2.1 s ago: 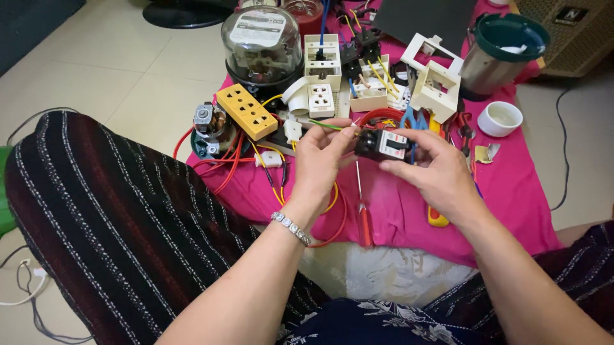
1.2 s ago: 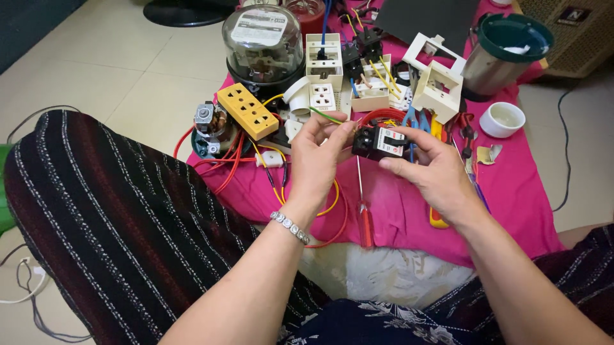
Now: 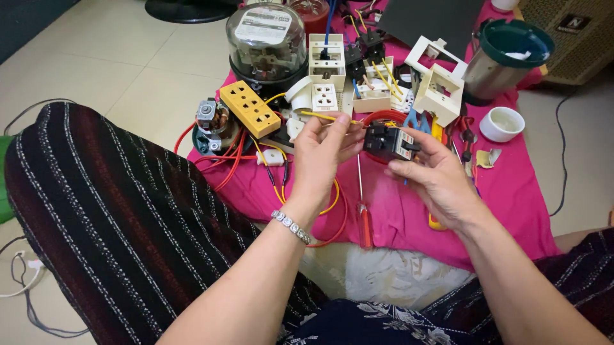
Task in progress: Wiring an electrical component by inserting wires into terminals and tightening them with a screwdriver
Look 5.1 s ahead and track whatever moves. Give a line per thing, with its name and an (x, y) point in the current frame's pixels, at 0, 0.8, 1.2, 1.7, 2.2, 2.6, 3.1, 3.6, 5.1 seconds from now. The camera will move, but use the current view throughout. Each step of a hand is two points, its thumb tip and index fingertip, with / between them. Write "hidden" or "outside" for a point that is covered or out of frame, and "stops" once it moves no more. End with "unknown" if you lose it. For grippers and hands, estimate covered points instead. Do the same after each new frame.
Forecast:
black circuit breaker: (390, 143) (390, 150) (402, 141) (392, 152) (389, 149) (387, 150) stops
short yellow-green wire: (328, 118) (336, 125) (370, 130) (377, 129) (353, 109) (355, 115) (379, 126) (367, 126) (362, 122)
left hand: (343, 115)/(344, 115) (355, 149)/(363, 137) (406, 160)/(389, 126) (375, 163)/(394, 135) (357, 134)/(375, 117) (364, 126)/(362, 108) (386, 139)/(387, 129) (379, 136)/(375, 127) (374, 136)/(373, 127)
right hand: (389, 169)/(399, 129) (393, 175)/(399, 135) (384, 168)/(397, 140) (369, 174)/(378, 151) (373, 171)/(391, 138) (370, 173)/(386, 134) (372, 173)/(388, 133) (373, 171)/(387, 132) (379, 175)/(385, 137)

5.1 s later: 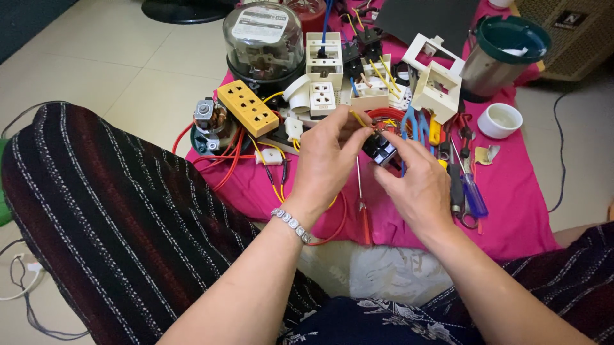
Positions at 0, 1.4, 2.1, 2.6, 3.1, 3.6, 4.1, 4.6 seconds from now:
black circuit breaker: (381, 149) (377, 146) (368, 130) (351, 136) (327, 123) (321, 124) (324, 127) (335, 138)
short yellow-green wire: (359, 119) hidden hidden hidden hidden (320, 147) (322, 151) (329, 164)
short blue wire: (403, 168) hidden (397, 183) (387, 180) (378, 177) (370, 174) (376, 183) (376, 183)
red-handled screwdriver: (362, 205) (362, 205) (362, 205) (362, 205) (362, 205) (375, 201) (369, 204) (369, 204)
left hand: (371, 133)/(371, 124) (361, 125)/(362, 147) (389, 142)/(359, 119) (356, 118)/(342, 131) (322, 100)/(329, 116) (287, 90)/(328, 116) (305, 105)/(332, 119) (314, 112)/(339, 135)
right hand: (376, 172)/(382, 134) (368, 164)/(381, 141) (402, 138)/(373, 155) (377, 185)/(367, 169) (366, 184)/(365, 177) (371, 192)/(371, 169) (436, 165)/(442, 170) (422, 163)/(425, 183)

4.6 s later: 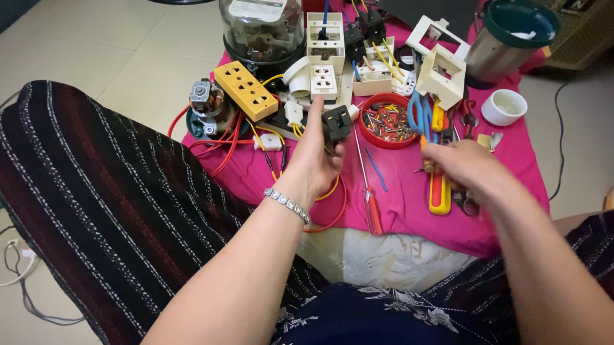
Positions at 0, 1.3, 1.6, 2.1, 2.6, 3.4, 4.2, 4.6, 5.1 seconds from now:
orange tester screwdriver: (424, 147) (400, 144) (408, 139) (402, 133) (405, 133) (386, 127) (379, 128) stops
left hand: (314, 96)/(340, 122) (319, 93)/(332, 121) (328, 94)/(337, 127) (314, 95)/(338, 118) (324, 100)/(341, 125) (316, 107)/(337, 118) (305, 103)/(333, 117) (307, 102)/(330, 114) (307, 107)/(334, 118)
right hand: (424, 150)/(426, 171) (409, 153)/(400, 136) (418, 146)/(409, 138) (412, 141)/(400, 122) (414, 140)/(403, 132) (388, 134)/(380, 116) (385, 137)/(376, 119) (390, 133)/(381, 116) (381, 136)/(377, 113)

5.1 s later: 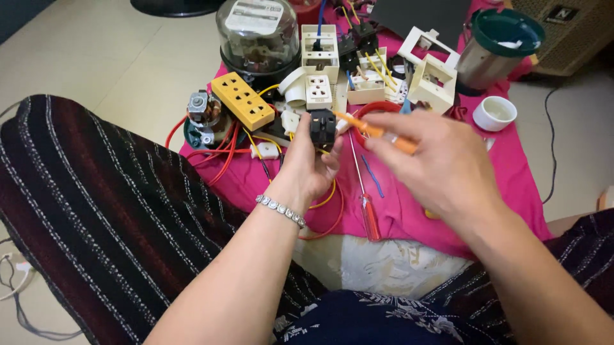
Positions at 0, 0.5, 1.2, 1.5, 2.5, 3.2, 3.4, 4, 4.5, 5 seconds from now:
black circuit breaker: (322, 127) (323, 130) (320, 135) (321, 137) (327, 134) (322, 136) (321, 135) (317, 123) (325, 124) (332, 118)
short yellow-green wire: (324, 151) (324, 151) (324, 156) hidden hidden hidden hidden (326, 145) (331, 154) (402, 110)
orange tester screwdriver: (375, 132) (365, 124) (356, 128) (359, 123) (384, 43) (373, 56) (369, 73) hidden hidden (362, 155)
left hand: (304, 113)/(330, 124) (304, 111)/(327, 122) (303, 118)/(324, 125) (311, 121)/(328, 123) (330, 127)/(344, 122) (326, 130)/(334, 125) (322, 127)/(328, 125) (310, 107)/(331, 113) (298, 105)/(333, 116) (303, 103)/(326, 122)
right hand: (376, 142)/(372, 119) (380, 136)/(372, 117) (376, 147)/(370, 133) (376, 136)/(370, 121) (417, 82)/(408, 57) (409, 83)/(396, 62) (393, 99)/(385, 90) (353, 145)/(352, 143) (334, 162)/(328, 156) (392, 116)/(386, 105)

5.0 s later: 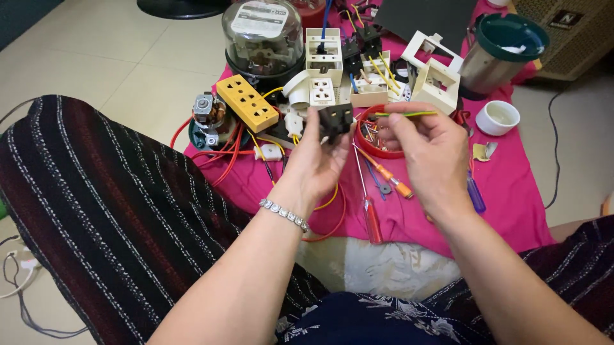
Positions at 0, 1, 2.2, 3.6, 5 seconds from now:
black circuit breaker: (335, 121) (344, 123) (343, 124) (345, 124) (349, 130)
short yellow-green wire: (405, 114) (379, 133) (379, 135) (381, 136) (398, 114)
left hand: (307, 106)/(330, 125) (324, 102)/(342, 121) (324, 102)/(340, 121) (323, 100)/(340, 119) (346, 106)/(342, 120)
right hand: (395, 119)/(389, 108) (368, 129)/(356, 120) (369, 132)/(353, 124) (368, 129)/(357, 122) (390, 119)/(379, 108)

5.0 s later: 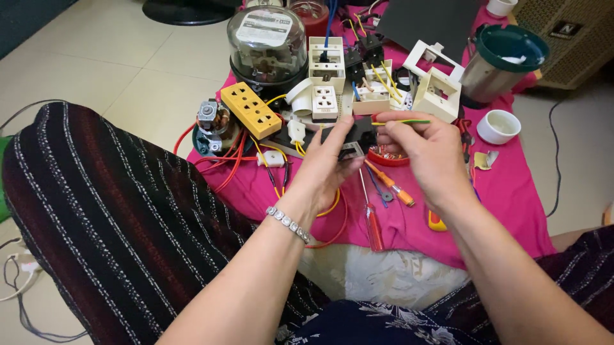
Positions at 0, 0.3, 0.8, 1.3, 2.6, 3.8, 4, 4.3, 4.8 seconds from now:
black circuit breaker: (351, 138) (369, 141) (371, 151) (372, 153) (346, 142) (334, 144) stops
short yellow-green wire: (400, 123) (419, 115) (414, 112) (414, 111) (338, 96) (323, 95) (328, 95) (339, 98) (344, 99)
red-handled screwdriver: (369, 208) (369, 208) (369, 208) (369, 208) (373, 212) (421, 200) (421, 203) (426, 202) (422, 211)
left hand: (348, 114)/(344, 128) (356, 119)/(358, 135) (365, 131)/(370, 143) (367, 135)/(371, 142) (330, 121)/(341, 111) (320, 110)/(332, 113) (322, 111)/(335, 113) (327, 112)/(342, 119) (329, 111)/(342, 122)
right hand: (392, 128)/(381, 117) (409, 119)/(401, 111) (398, 120)/(397, 116) (396, 119)/(398, 118) (361, 205)/(377, 193) (422, 210)/(403, 195) (423, 210)/(406, 198) (428, 204)/(406, 196) (417, 218)/(403, 201)

